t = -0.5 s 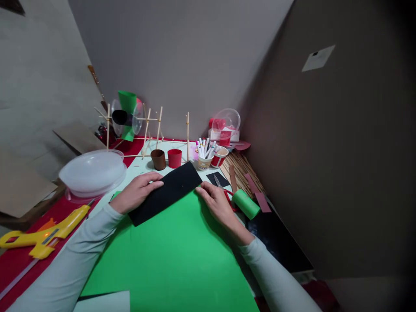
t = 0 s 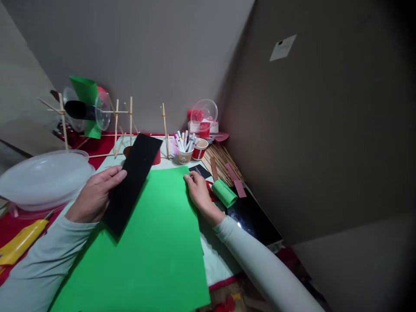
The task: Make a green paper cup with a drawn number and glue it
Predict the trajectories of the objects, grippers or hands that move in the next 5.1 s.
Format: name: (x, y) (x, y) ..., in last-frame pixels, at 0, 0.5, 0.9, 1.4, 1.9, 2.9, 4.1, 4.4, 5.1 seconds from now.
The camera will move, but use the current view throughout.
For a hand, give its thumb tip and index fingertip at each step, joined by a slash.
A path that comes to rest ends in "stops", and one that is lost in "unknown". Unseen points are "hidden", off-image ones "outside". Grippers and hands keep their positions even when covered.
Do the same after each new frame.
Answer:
large green paper sheet: (148, 247) (137, 258) stops
black paper strip: (133, 185) (134, 227) (140, 226) (143, 224) (147, 223) stops
green paper cup: (224, 193) (224, 193) (223, 191) (152, 130) (138, 137) (138, 142) (109, 175) (102, 181) (141, 132)
left hand: (134, 173)/(130, 175) (141, 205)/(141, 204) (143, 205)/(148, 211) unknown
right hand: (177, 178)/(180, 175) (229, 199)/(223, 182) (240, 194)/(231, 189) (169, 118)/(165, 120) (141, 131)/(142, 125) (138, 115)/(139, 107) (114, 170)/(117, 170) (118, 182)/(120, 167) (132, 138)/(137, 138)

